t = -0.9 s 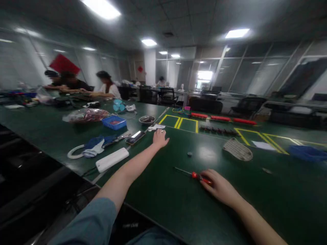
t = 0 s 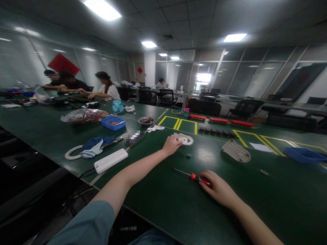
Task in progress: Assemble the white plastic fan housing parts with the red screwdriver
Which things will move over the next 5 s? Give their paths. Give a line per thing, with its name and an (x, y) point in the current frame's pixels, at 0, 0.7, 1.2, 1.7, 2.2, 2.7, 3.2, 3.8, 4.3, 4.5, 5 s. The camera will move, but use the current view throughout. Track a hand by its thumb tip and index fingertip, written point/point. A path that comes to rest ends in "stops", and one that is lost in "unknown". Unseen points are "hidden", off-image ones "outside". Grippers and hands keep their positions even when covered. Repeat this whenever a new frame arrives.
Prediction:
red and black screwdriver: (194, 177) (195, 177) (195, 177) (195, 178) (194, 177) (223, 163) (227, 166) (229, 169) stops
white fan housing plate: (184, 140) (188, 146) (188, 149) stops
small white plastic arm piece: (151, 129) (151, 129) (151, 129) (155, 128) (167, 138) (165, 141) (164, 147) (173, 156) (175, 159) stops
left hand: (182, 145)/(182, 143) (185, 150)/(185, 149) (175, 140)/(178, 138) (158, 133)/(158, 130) (170, 139)/(170, 139) (169, 136)/(168, 141) (171, 144)/(169, 149) (171, 160)/(182, 159) (177, 158)/(177, 166) (175, 162)/(180, 166) (175, 161)/(179, 164)
right hand: (202, 183)/(199, 178) (202, 183)/(199, 178) (202, 183)/(199, 178) (202, 182)/(199, 178) (202, 183)/(198, 178) (227, 168)/(229, 166) (214, 170)/(217, 162) (210, 172)/(212, 163) stops

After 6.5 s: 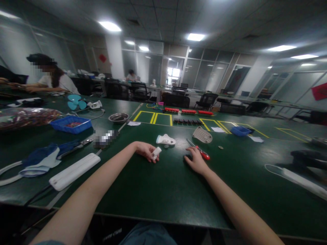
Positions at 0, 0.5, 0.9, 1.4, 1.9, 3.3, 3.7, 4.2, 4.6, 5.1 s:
white fan housing plate: (166, 140) (166, 140) (166, 140) (166, 140) (165, 141) (171, 148) (171, 147) (172, 148) (174, 150) (175, 150)
small white plastic arm piece: (156, 152) (154, 152) (155, 150) (157, 140) (157, 140) (161, 143) (163, 143) (164, 144) (166, 145) (167, 146)
left hand: (152, 159)/(159, 157) (151, 159)/(157, 156) (155, 156)/(155, 156) (159, 143)/(161, 139) (161, 143)/(160, 143) (167, 144)/(165, 143) (166, 146)/(164, 142) (167, 145)/(168, 145) (170, 149)/(170, 145) (171, 149)/(172, 145)
right hand: (186, 157)/(185, 150) (180, 156)/(177, 151) (167, 157)/(164, 148) (172, 155)/(173, 148) (173, 154)/(175, 147) (172, 155)/(171, 152) (172, 155)/(171, 150) (172, 154)/(171, 153) (172, 155)/(171, 151) (173, 155)/(173, 149)

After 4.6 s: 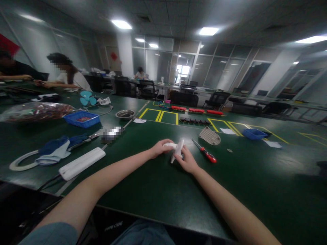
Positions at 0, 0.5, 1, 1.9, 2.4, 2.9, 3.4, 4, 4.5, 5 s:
left hand: (174, 149)/(174, 144) (175, 149)/(176, 145) (177, 150)/(177, 144) (176, 147)/(176, 146) (173, 142)/(174, 143) (176, 147)/(176, 145) stops
right hand: (176, 155)/(174, 151) (177, 155)/(177, 149) (178, 155)/(178, 148) (178, 155)/(177, 150) (181, 151)/(181, 148) (178, 155)/(178, 151) stops

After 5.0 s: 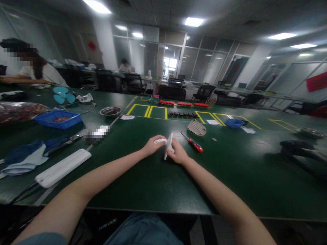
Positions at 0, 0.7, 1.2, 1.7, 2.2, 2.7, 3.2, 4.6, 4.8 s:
white fan housing plate: (169, 145) (168, 145) (168, 144) (167, 139) (161, 140) (164, 144) (164, 144) stops
right hand: (167, 150)/(166, 144) (166, 150)/(166, 144) (167, 148)/(167, 144) (169, 144)/(170, 139) (172, 143)/(173, 136) (172, 144)/(171, 140) (171, 143)/(170, 142) (168, 146)/(166, 142) (168, 146)/(167, 143)

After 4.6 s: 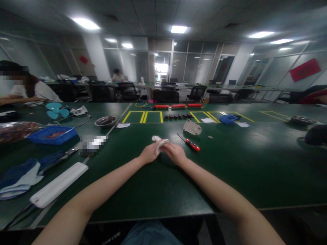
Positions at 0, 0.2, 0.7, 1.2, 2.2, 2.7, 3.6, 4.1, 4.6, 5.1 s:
red and black screwdriver: (189, 142) (189, 142) (189, 142) (189, 142) (189, 142) (189, 142) (189, 142) (190, 143) (170, 136) (163, 145)
white fan housing plate: (161, 145) (162, 145) (161, 146) (161, 146) (160, 146) (161, 146) (162, 145) (150, 136) (143, 134) (147, 135)
small gray round cap: hidden hidden hidden hidden hidden hidden hidden (149, 134) (141, 132) (145, 134)
left hand: (162, 149)/(164, 139) (162, 149)/(164, 139) (162, 149)/(164, 140) (161, 150)/(163, 140) (161, 149)/(162, 141) (161, 149)/(163, 140) (161, 150)/(163, 140) (151, 137)/(150, 134) (144, 133)/(142, 131) (146, 136)/(146, 132)
right hand: (165, 149)/(162, 145) (165, 148)/(163, 145) (165, 147)/(169, 151) (166, 147)/(169, 152) (165, 147)/(168, 152) (165, 147)/(168, 152) (165, 148)/(169, 152) (178, 143)/(180, 141) (172, 143)/(175, 140) (167, 150)/(168, 145)

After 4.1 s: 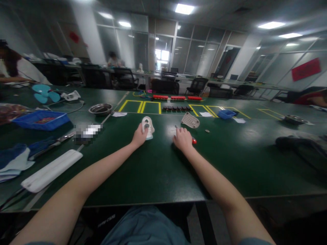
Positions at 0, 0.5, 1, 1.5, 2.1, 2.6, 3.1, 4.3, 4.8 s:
red and black screwdriver: (188, 137) (168, 129) (160, 137) (159, 135) (161, 136) (162, 135) (161, 135) stops
white fan housing plate: (148, 127) (140, 125) (144, 126) stops
small gray round cap: (147, 126) (138, 123) (143, 125) stops
left hand: (148, 129)/(147, 125) (141, 124)/(139, 122) (144, 127)/(143, 123) (143, 127)/(142, 122) stops
right hand: (175, 136)/(177, 134) (170, 136)/(173, 133) (164, 142)/(165, 138) (163, 143)/(165, 137) (168, 140)/(168, 133) (167, 140)/(171, 129) (170, 137)/(170, 130) (165, 142)/(169, 129) (166, 141)/(170, 129)

